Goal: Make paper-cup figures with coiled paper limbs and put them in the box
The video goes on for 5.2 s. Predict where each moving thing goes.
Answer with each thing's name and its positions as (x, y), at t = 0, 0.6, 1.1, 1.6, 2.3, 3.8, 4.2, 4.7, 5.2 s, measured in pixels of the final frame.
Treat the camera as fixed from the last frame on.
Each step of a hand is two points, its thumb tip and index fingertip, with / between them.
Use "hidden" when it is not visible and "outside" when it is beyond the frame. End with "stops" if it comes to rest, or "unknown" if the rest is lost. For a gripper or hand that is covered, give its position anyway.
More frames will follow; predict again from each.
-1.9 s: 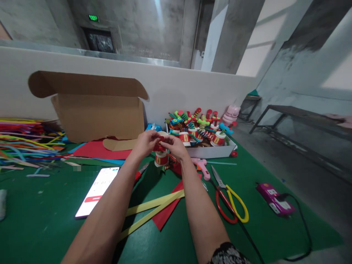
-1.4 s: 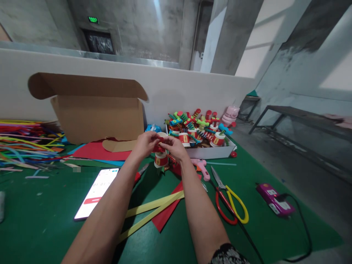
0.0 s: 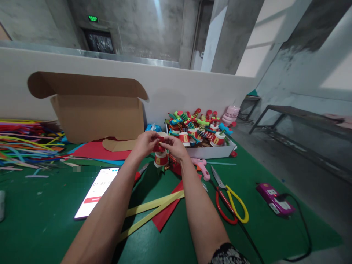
right hand: (158, 144)/(160, 140) (158, 145)/(160, 140) (158, 144)/(160, 140) (158, 144)/(160, 140) (158, 144)/(160, 140) (158, 145)/(160, 140) (162, 137)/(163, 135) (160, 138)/(162, 138) (160, 139)/(162, 140)

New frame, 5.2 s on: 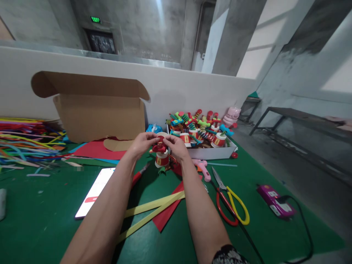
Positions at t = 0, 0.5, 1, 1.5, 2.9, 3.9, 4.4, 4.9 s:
left hand: (164, 138)/(160, 140) (163, 135)/(160, 138) (156, 128)/(155, 132) (155, 134)/(151, 132) (160, 135)/(159, 137) (159, 136)/(161, 137) (161, 137)/(162, 138) (162, 137)/(163, 137)
right hand: (161, 139)/(163, 140) (162, 138)/(163, 139) (168, 132)/(166, 135) (163, 135)/(164, 136) (158, 140)/(159, 137) (160, 142)/(162, 137) stops

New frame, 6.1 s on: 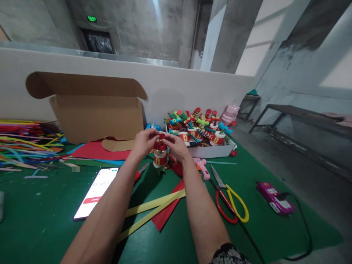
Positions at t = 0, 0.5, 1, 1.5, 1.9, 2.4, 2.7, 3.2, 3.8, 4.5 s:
left hand: (159, 136)/(161, 136) (162, 137)/(159, 134) (158, 143)/(155, 140) (166, 141)/(160, 139) (168, 142)/(163, 140) (168, 141)/(165, 140) (165, 140)/(163, 140) stops
right hand: (161, 140)/(160, 137) (164, 136)/(165, 137) (167, 134)/(167, 134) (164, 135)/(163, 131) (165, 136)/(164, 137) (163, 135)/(164, 138) stops

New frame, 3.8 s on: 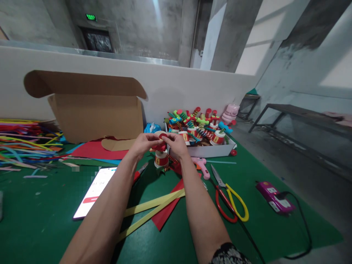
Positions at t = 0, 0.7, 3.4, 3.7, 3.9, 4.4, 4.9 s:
right hand: (160, 135)/(161, 137) (161, 134)/(162, 136) (159, 150)/(164, 144) (164, 148)/(165, 147) (166, 147)/(167, 145) (159, 149)/(159, 143) (158, 149)/(158, 145)

